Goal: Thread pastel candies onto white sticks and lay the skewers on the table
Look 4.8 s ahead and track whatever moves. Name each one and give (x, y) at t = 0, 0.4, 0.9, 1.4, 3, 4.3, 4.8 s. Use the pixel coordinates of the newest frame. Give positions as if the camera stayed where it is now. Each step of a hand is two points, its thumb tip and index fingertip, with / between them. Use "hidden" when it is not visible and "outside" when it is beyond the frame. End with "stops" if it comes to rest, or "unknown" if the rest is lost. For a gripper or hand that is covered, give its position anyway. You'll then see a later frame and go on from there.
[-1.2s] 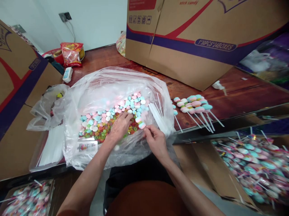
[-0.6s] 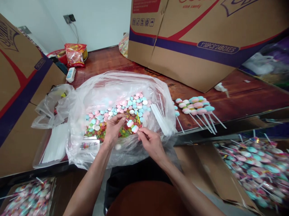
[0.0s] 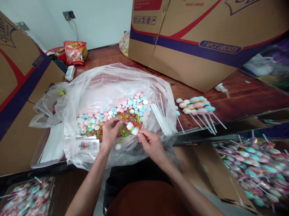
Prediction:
white stick with pastel candies: (134, 130) (147, 123) (146, 124) (147, 123) (145, 125) (127, 123) (136, 117)
left hand: (124, 121)/(122, 119) (118, 126)/(115, 120) (123, 126)/(120, 119) (133, 123)/(135, 123) unknown
right hand: (140, 133)/(138, 138) (151, 128)/(149, 131) (150, 128)/(148, 132) (151, 128)/(148, 131) (149, 131)/(147, 132) (132, 129)/(130, 129) (137, 123)/(136, 124)

